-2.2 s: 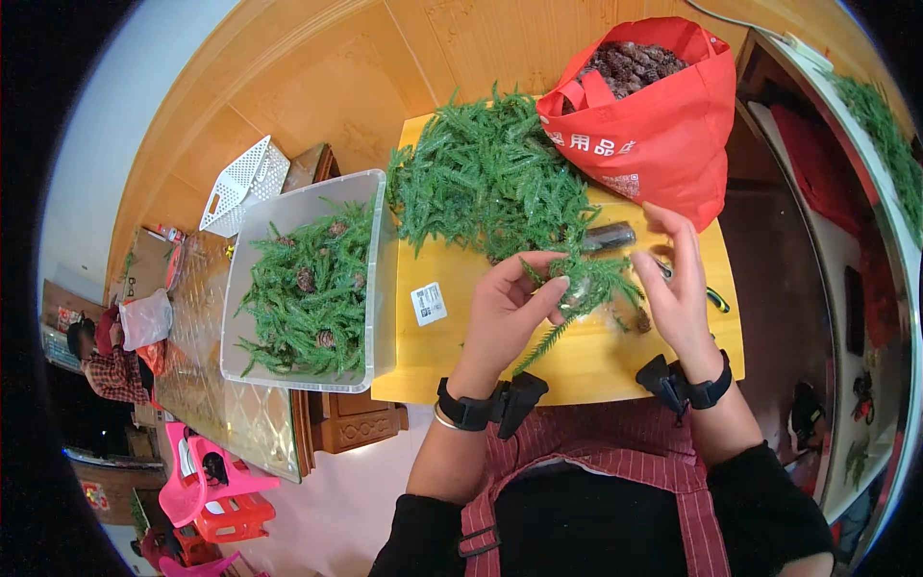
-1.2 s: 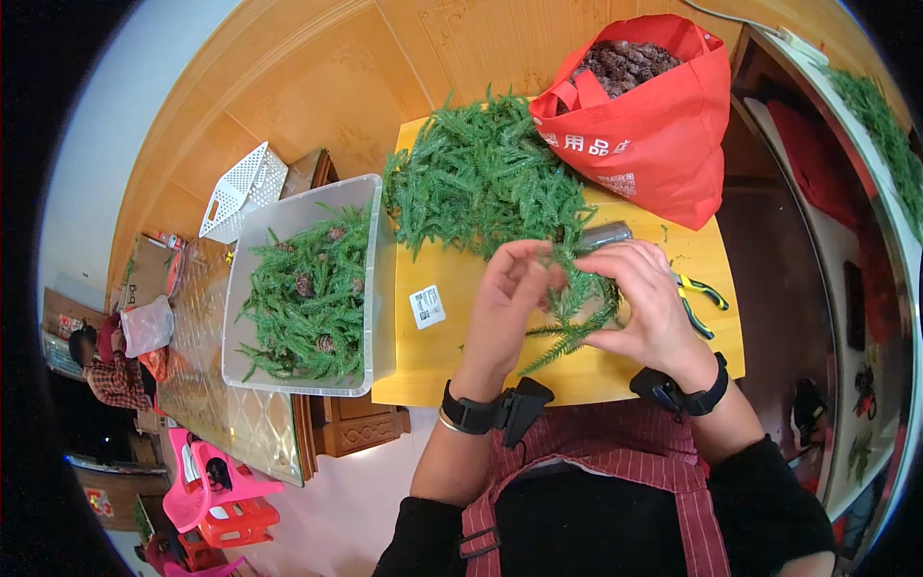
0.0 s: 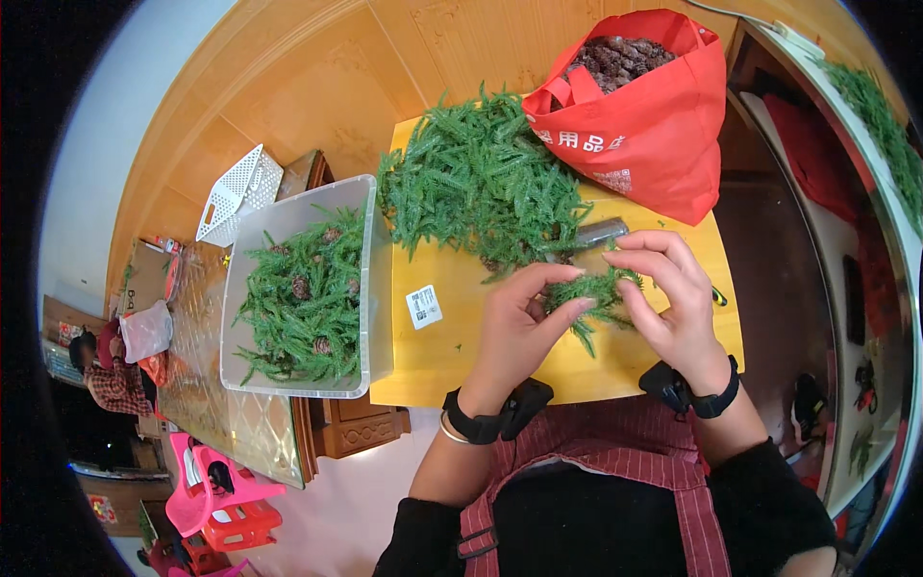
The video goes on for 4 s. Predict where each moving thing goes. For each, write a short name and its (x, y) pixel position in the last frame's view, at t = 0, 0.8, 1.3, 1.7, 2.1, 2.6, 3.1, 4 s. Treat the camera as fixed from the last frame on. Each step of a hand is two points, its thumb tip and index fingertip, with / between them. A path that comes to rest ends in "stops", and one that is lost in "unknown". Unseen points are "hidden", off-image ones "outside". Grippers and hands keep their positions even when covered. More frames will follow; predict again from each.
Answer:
green artificial pine sprig: (590, 294) (610, 313) (597, 300) (573, 297) (566, 292) (546, 307) (545, 324) (539, 299)
yellow and black pliers: (717, 296) (717, 296) (670, 279) (693, 270) (620, 293) (584, 300) (576, 313) (681, 282)
left hand: (578, 306)/(571, 275) (596, 337)/(593, 321) (577, 320)/(573, 312) (565, 315)/(557, 308) (566, 309)/(556, 300) (554, 317)/(545, 306) (544, 323)/(540, 315) (530, 327)/(521, 319)
right hand: (629, 286)/(619, 259) (615, 301)/(606, 296) (685, 314)/(690, 274) (705, 291)/(705, 295) (631, 344)/(618, 327) (599, 348)/(605, 319) (588, 351)/(608, 339) (690, 315)/(701, 299)

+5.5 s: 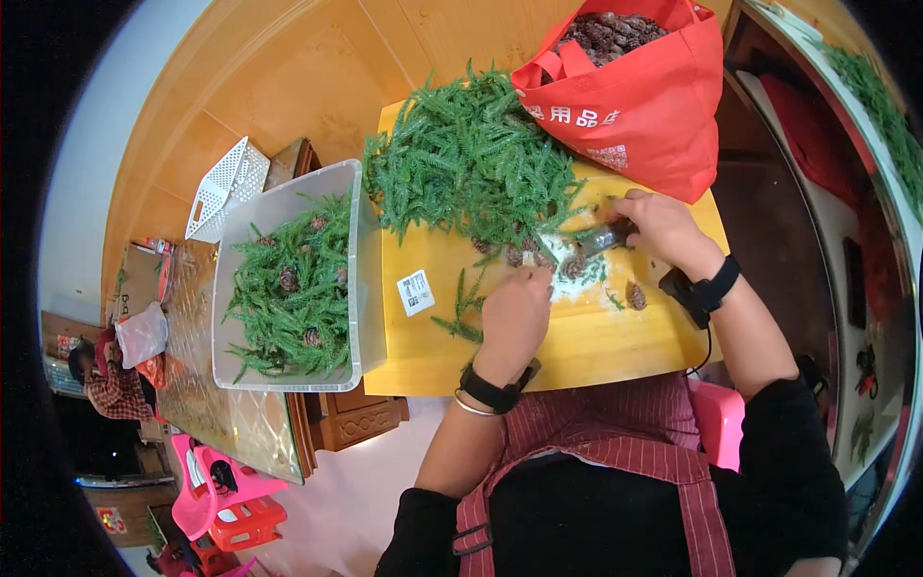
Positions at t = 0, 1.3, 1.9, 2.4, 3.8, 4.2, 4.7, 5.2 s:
small brown pine cone: hidden (534, 266) (561, 257) (561, 265) (581, 272) (580, 277) (575, 285) (573, 288)
thin piece of wire: hidden hidden (589, 260) (579, 265) (560, 258) (555, 263) (557, 267) (567, 272)
left hand: (545, 301)/(544, 284) (519, 269)/(517, 235) (563, 279)/(547, 243) (579, 292)/(550, 238) (568, 281)/(566, 250) (555, 270)/(564, 255) (553, 270)/(562, 258) (551, 271)/(568, 265)
right hand: (633, 229)/(620, 216) (657, 198)/(660, 188) (606, 262)/(613, 241) (595, 275)/(594, 264) (606, 277)/(603, 260) (603, 281)/(600, 268) stops

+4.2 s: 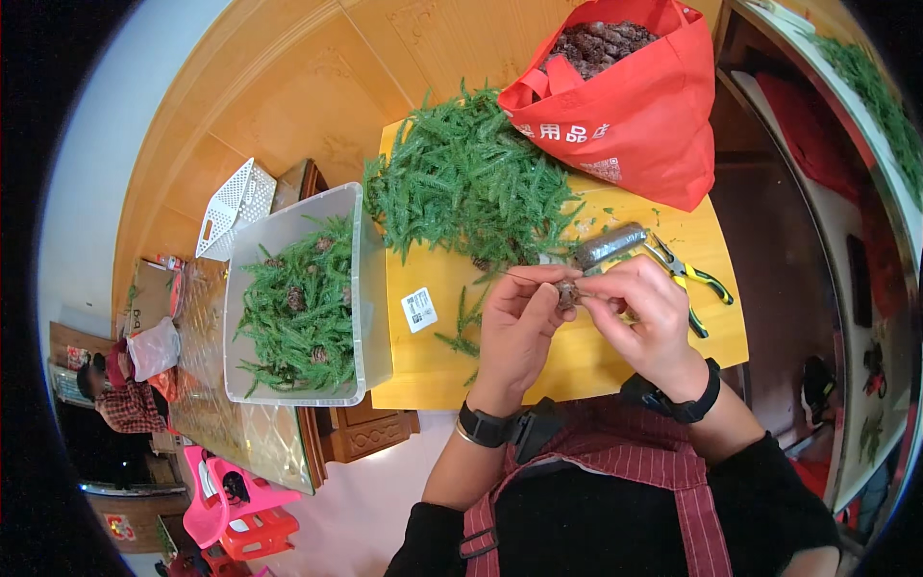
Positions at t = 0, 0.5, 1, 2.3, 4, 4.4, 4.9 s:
small brown pine cone: (567, 294) (563, 302) (561, 305) (567, 324) (564, 309) (584, 324) (590, 325)
thin piece of wire: (545, 281) (547, 285) (557, 290) (553, 301) (583, 306) (605, 329) (604, 321)
left hand: (545, 288)/(554, 273) (544, 288)/(553, 275) (541, 288)/(559, 282) (569, 324)/(573, 305) (558, 302)/(563, 265) (575, 316)/(594, 291) (578, 316)/(591, 302)
right hand: (593, 297)/(588, 285) (593, 300)/(586, 284) (597, 301)/(587, 286) (601, 337)/(561, 295) (621, 331)/(603, 296) (597, 355)/(581, 276) (610, 348)/(583, 291)

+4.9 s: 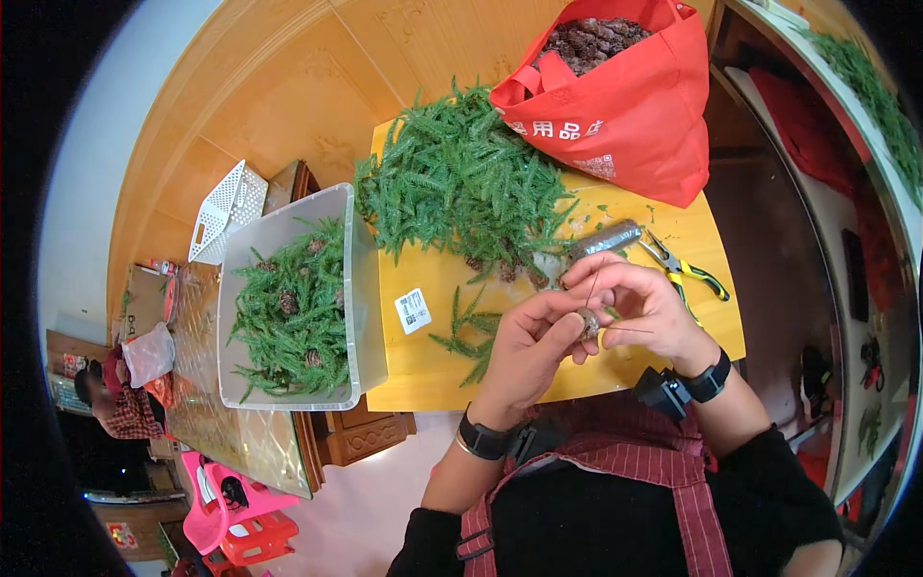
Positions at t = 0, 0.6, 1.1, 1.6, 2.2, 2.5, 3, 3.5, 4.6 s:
yellow and black pliers: (678, 267) (678, 267) (678, 267) (678, 267) (678, 267) (678, 267) (678, 267) (675, 274) (632, 300)
small brown pine cone: (586, 325) (588, 323) (590, 323) (589, 322) (590, 315) (579, 312) (582, 307) (563, 300) (555, 297)
thin piece of wire: (600, 320) (598, 301) (604, 307) (604, 309) (604, 297) (607, 296) (597, 288) (593, 281) (567, 275)
left hand: (573, 316)/(586, 301) (575, 314)/(573, 308) (579, 318)/(572, 312) (579, 318)/(572, 312) (586, 322)/(579, 305) (586, 316)/(582, 296) (570, 303)/(569, 296) (543, 294)/(551, 290) (538, 290)/(548, 280)
right hand: (607, 347)/(578, 290) (612, 332)/(590, 299) (602, 316)/(590, 302) (608, 314)/(599, 305) (604, 307)/(607, 306) (605, 305)/(611, 304) (626, 294)/(623, 266) (694, 302)/(700, 282) (642, 337)/(659, 320)

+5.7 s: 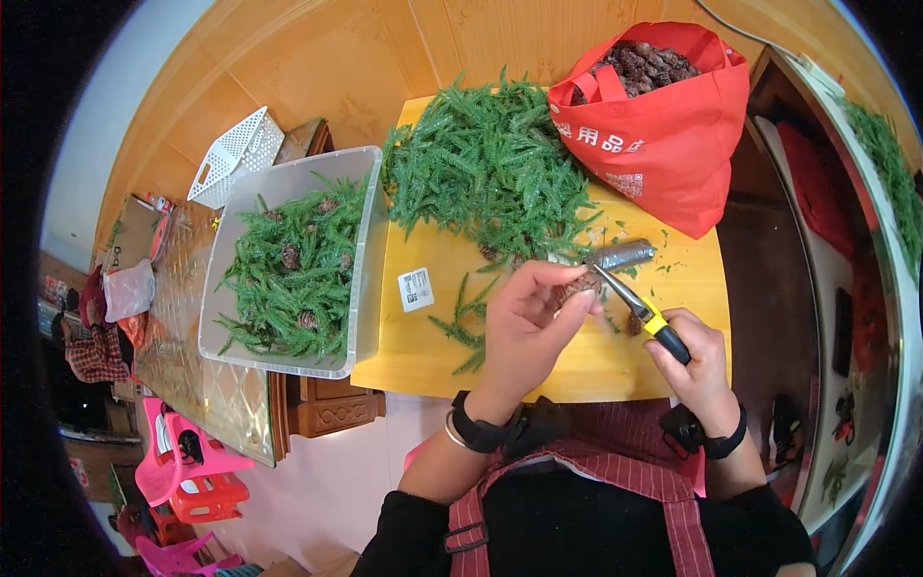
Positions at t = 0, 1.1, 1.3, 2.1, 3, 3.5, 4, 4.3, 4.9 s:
green artificial pine sprig: (464, 323) (464, 323) (464, 323) (464, 323) (478, 312) (528, 311) (562, 302) (571, 302) (575, 302)
yellow and black pliers: (646, 314) (651, 317) (656, 320) (692, 303) stops
small brown pine cone: (580, 288) (585, 292) (595, 290) (576, 280) (604, 320) (621, 330) (606, 355) stops
left hand: (581, 302)/(581, 275) (594, 310)/(585, 283) (592, 303)/(588, 274) (576, 290)/(569, 272) (521, 341)/(501, 327) (515, 328)/(516, 315) (547, 324)/(538, 292) (549, 321)/(542, 291) (562, 319)/(559, 293)
right hand: (645, 349)/(662, 341) (650, 356)/(663, 344) (651, 356)/(666, 345) (695, 340)/(703, 330) (621, 315)/(603, 303) (637, 318)/(615, 310) (616, 347)/(598, 346) stops

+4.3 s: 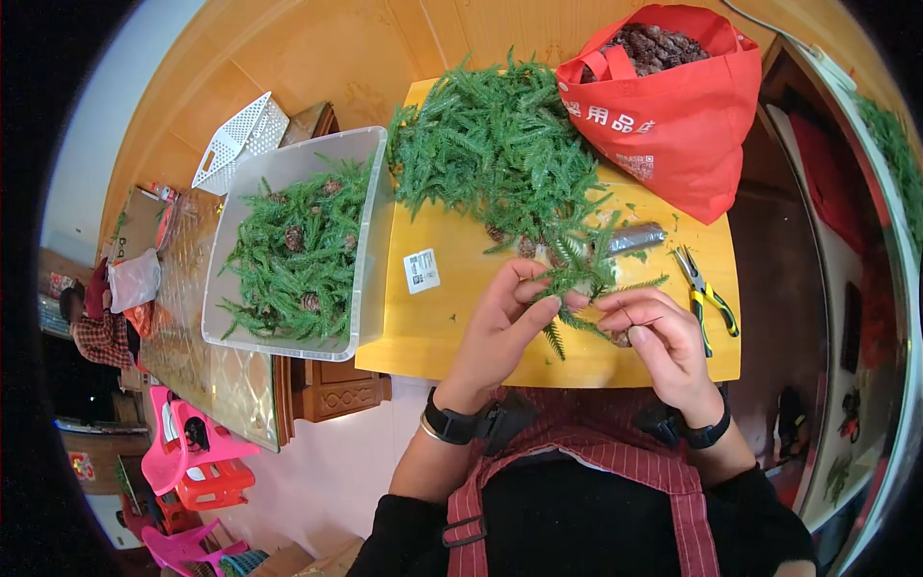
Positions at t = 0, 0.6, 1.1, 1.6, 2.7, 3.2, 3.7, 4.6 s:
green artificial pine sprig: (580, 283) (584, 283) (583, 281) (588, 281) (601, 288) (595, 290) (602, 300) (608, 307)
small brown pine cone: (622, 336) (617, 338) (619, 338) (607, 332) (612, 317) (614, 322) (616, 316) hidden
left hand: (556, 302)/(549, 272) (570, 301)/(567, 274) (567, 293)/(571, 271) (581, 297)/(580, 272) (590, 303)/(595, 268) (587, 307)/(591, 270) (598, 318)/(598, 287) (605, 322)/(617, 289)
right hand: (631, 329)/(611, 327) (629, 332)/(609, 327) (632, 331)/(614, 323) (615, 332)/(608, 319) (618, 320)/(614, 299) (604, 340)/(614, 303) (608, 334)/(643, 295) (611, 337)/(663, 264)

